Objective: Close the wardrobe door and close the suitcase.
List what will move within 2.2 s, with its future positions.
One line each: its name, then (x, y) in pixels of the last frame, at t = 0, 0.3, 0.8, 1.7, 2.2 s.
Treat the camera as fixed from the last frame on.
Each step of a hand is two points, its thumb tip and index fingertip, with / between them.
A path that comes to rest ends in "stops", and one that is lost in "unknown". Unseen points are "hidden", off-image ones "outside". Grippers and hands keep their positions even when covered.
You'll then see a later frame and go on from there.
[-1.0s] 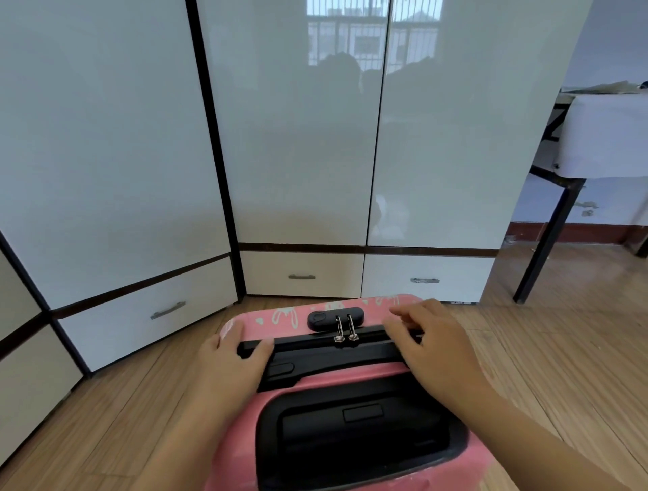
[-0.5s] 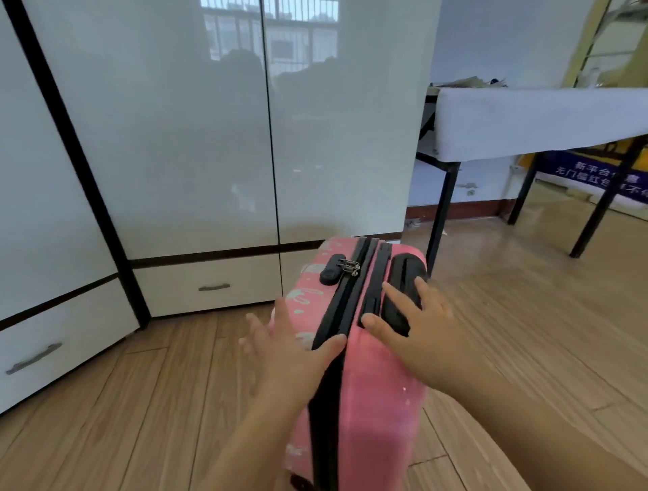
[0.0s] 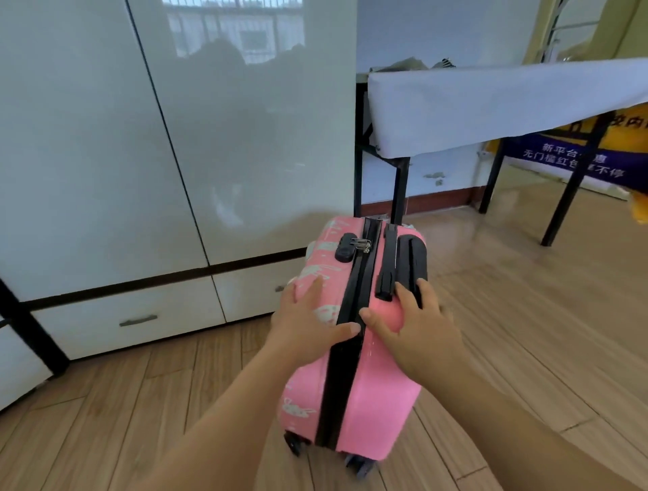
pink suitcase: (356, 334) (409, 299) (439, 263) (469, 220) (453, 206)
left hand: (356, 324)/(315, 273) (389, 298)/(358, 255) (430, 260)/(409, 227) (464, 209)/(459, 187) (433, 213)/(430, 192)
right hand: (364, 307)/(398, 279) (397, 283)/(435, 258) (445, 247)/(475, 227) (492, 199)/(494, 199) (457, 207)/(455, 198)

